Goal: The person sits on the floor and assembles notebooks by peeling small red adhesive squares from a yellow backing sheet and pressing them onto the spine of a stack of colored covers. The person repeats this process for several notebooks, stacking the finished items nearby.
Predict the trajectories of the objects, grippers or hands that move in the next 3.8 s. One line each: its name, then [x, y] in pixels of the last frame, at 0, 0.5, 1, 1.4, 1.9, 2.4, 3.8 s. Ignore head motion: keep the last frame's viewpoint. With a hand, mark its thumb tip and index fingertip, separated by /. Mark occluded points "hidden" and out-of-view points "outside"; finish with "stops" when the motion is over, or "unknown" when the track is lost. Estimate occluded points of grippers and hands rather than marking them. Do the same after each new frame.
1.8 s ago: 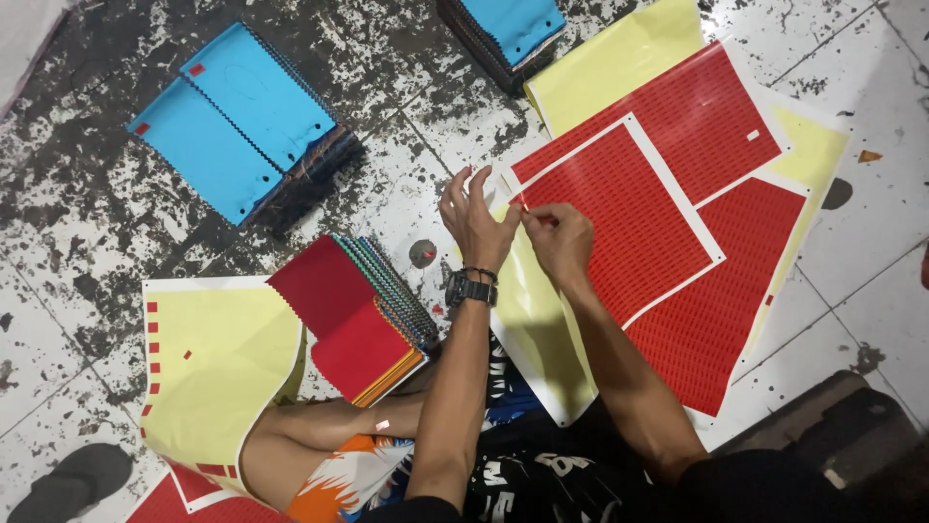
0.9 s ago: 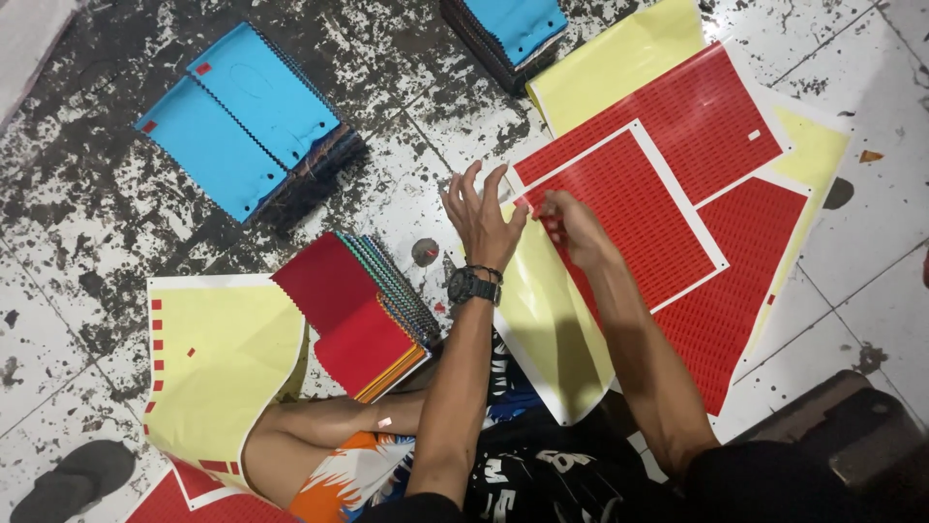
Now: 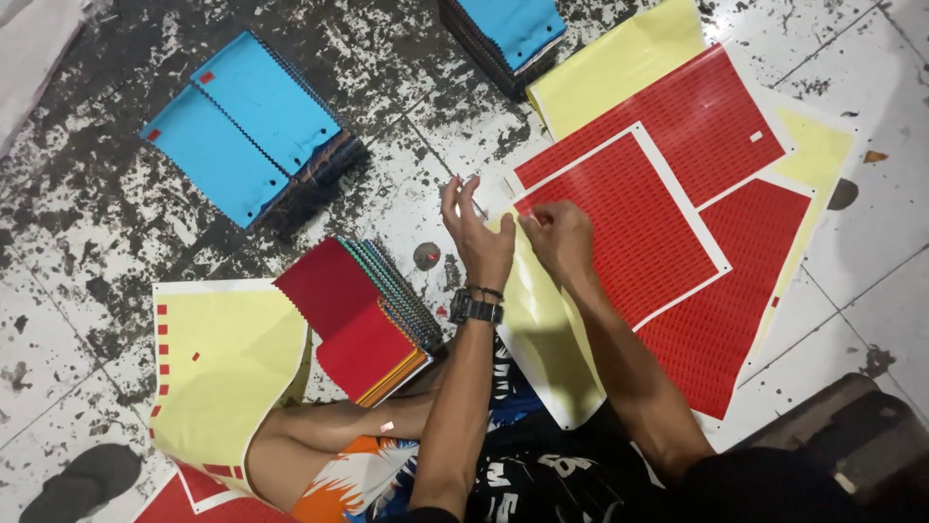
small red sticker: hidden hidden hidden hidden hidden [510, 250] [284, 403]
left hand: [510, 218]/[479, 179] [482, 195]/[468, 180] [512, 200]/[478, 171] [513, 197]/[478, 173] [474, 187]/[452, 178] [516, 212]/[479, 178] [229, 347]/[266, 329]
right hand: [521, 230]/[529, 221] [502, 241]/[507, 243] [527, 214]/[528, 212] [530, 209]/[540, 204] [497, 237]/[525, 223] [524, 207]/[529, 197] [281, 332]/[279, 330]

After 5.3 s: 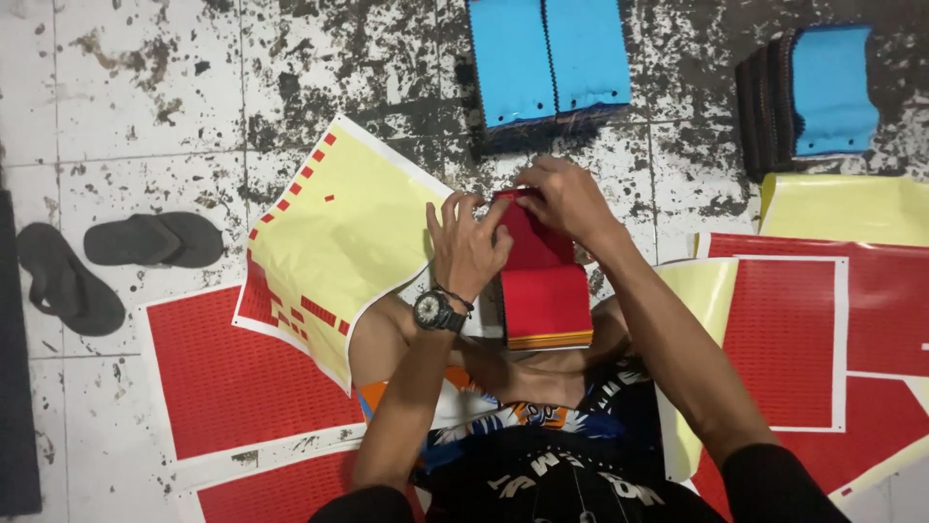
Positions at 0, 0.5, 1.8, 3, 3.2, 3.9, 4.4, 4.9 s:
small red sticker: hidden hidden hidden hidden hidden hidden [487, 208] [508, 207]
left hand: [500, 230]/[504, 202] [476, 226]/[474, 181] [496, 224]/[503, 204] [486, 217]/[484, 189] [499, 217]/[498, 208] [498, 221]/[504, 204] [467, 208]/[462, 174] [497, 204]/[502, 180]
right hand: [523, 200]/[519, 185] [519, 241]/[521, 228] [522, 201]/[519, 179] [521, 203]/[519, 205] [519, 202]/[519, 205] [524, 202]/[522, 186] [517, 236]/[515, 222] [512, 210]/[513, 208]

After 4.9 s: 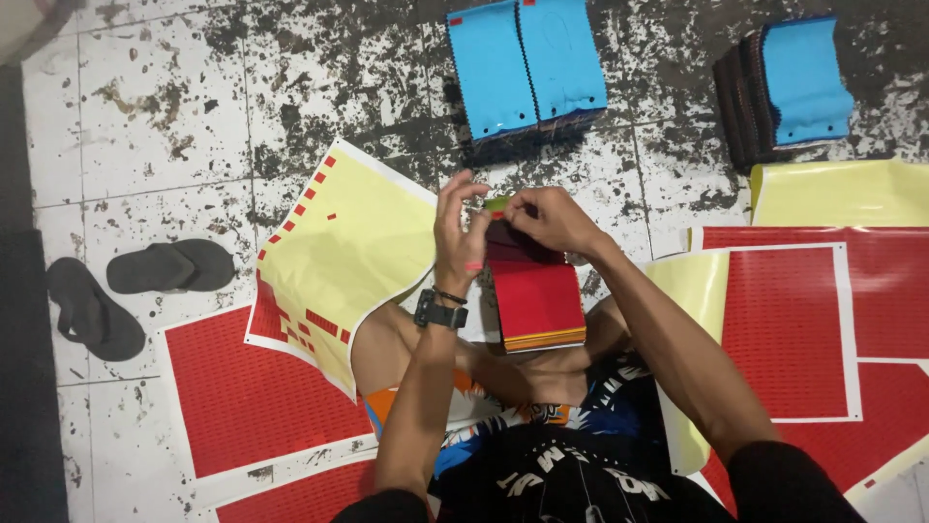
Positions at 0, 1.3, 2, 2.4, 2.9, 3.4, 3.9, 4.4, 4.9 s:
small red sticker: hidden hidden [498, 238] [495, 214] [494, 211] [492, 208] hidden hidden hidden
small red sticker: [473, 266] [476, 271] [483, 245] [483, 252] [482, 260] [481, 269] [494, 239] [507, 223] [494, 209]
left hand: [485, 212]/[488, 190] [479, 225]/[484, 206] [474, 190]/[479, 181] [487, 229]/[487, 225] [489, 232]/[491, 221] [478, 225]/[481, 205] [485, 185]/[482, 176] [465, 190]/[465, 181] [483, 229]/[483, 227]
right hand: [502, 217]/[503, 216] [514, 203]/[522, 210] [505, 240]/[500, 236] [504, 216]/[499, 217] [499, 216]/[506, 213] [511, 199]/[515, 201] [505, 234]/[498, 232] [514, 226]/[507, 227] [505, 207]/[509, 211]

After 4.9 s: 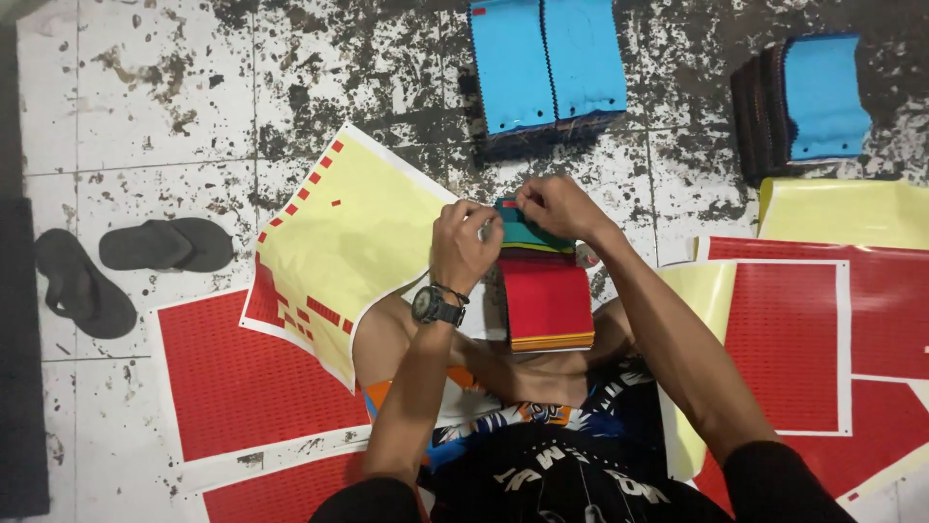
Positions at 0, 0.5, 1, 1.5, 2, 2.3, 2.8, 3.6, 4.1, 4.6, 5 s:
small red sticker: hidden hidden hidden hidden [515, 234] [509, 232] [508, 206] [510, 205] hidden hidden hidden
left hand: [496, 223]/[496, 221] [498, 224]/[506, 210] [491, 222]/[497, 204] [483, 193]/[485, 184] [496, 161]/[525, 158] [491, 163]/[499, 158] [501, 226]/[500, 226] [503, 227]/[506, 206] [508, 229]/[508, 222] [489, 220]/[502, 216] [482, 210]/[505, 210]
right hand: [519, 202]/[522, 207] [513, 208]/[519, 206] [526, 201]/[531, 199] [530, 209]/[537, 214] [522, 238]/[514, 235] [518, 236]/[514, 236] [518, 209]/[519, 213] [535, 204]/[536, 202] [542, 247]/[545, 234] [534, 223]/[526, 203] [538, 223]/[532, 209]

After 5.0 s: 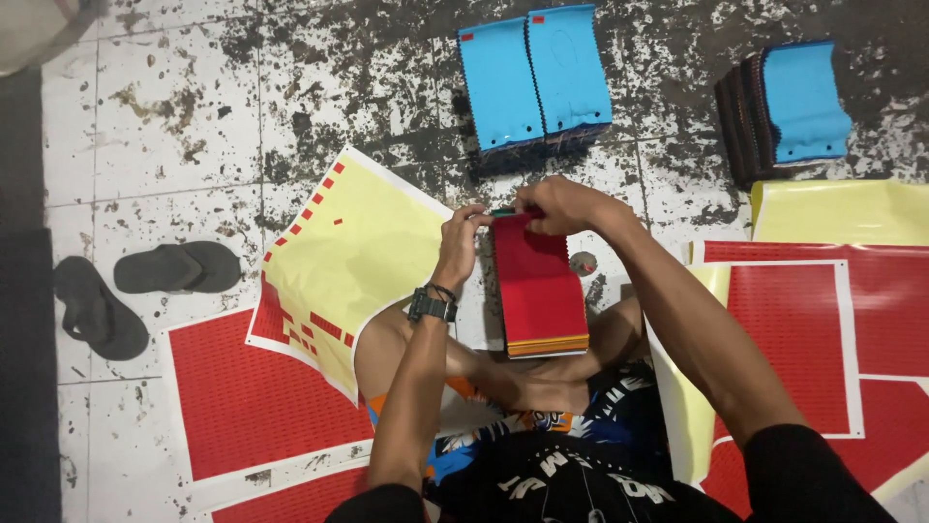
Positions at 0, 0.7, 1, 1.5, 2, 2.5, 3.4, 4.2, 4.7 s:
yellow backing sheet with a few red stickers: [345, 267] [345, 267] [345, 267] [345, 267] [345, 267] [345, 267] [434, 353] [439, 354] [430, 358]
left hand: [477, 221]/[500, 221] [508, 242]/[503, 228] [508, 243]/[503, 229] [506, 240]/[502, 226] [422, 283]/[419, 255] [362, 374]/[341, 342] [396, 387]/[346, 377] [387, 380]/[352, 367] [379, 387]/[345, 376]
right hand: [531, 231]/[525, 219] [555, 324]/[545, 325] [524, 359]/[524, 313] [532, 349]/[530, 313] [518, 374]/[516, 322] [390, 328]/[352, 301] [414, 368]/[398, 328] [364, 368]/[366, 357] [371, 362]/[371, 359]

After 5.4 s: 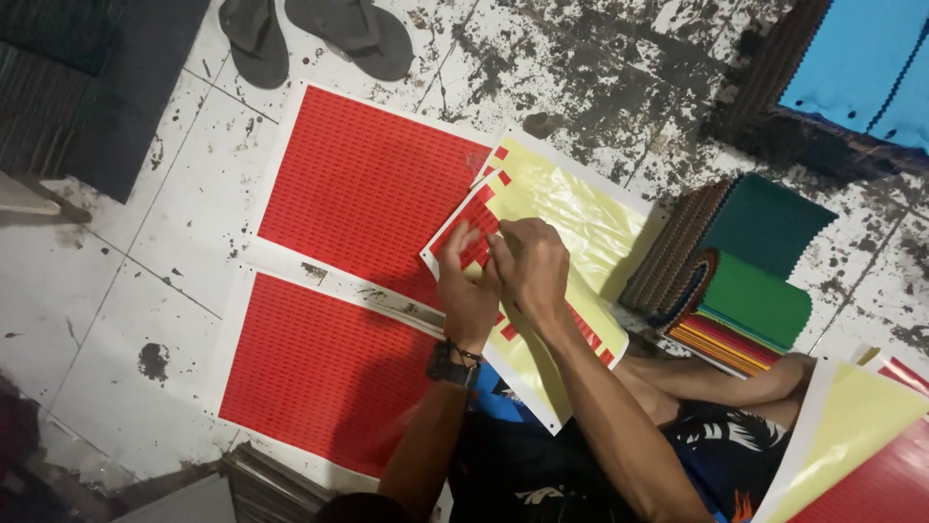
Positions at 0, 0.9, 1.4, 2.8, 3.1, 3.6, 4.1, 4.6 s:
left hand: [496, 260]/[466, 219] [484, 234]/[432, 208] [490, 251]/[453, 201] [493, 237]/[444, 195] [488, 246]/[436, 198] [474, 225]/[417, 180] [460, 221]/[400, 189] [451, 210]/[399, 185]
right hand: [490, 241]/[500, 230] [496, 242]/[486, 228] [489, 231]/[500, 221] [489, 225]/[498, 213] [494, 231]/[500, 219] [482, 219]/[491, 205] [486, 214]/[499, 217] [467, 211]/[485, 198]

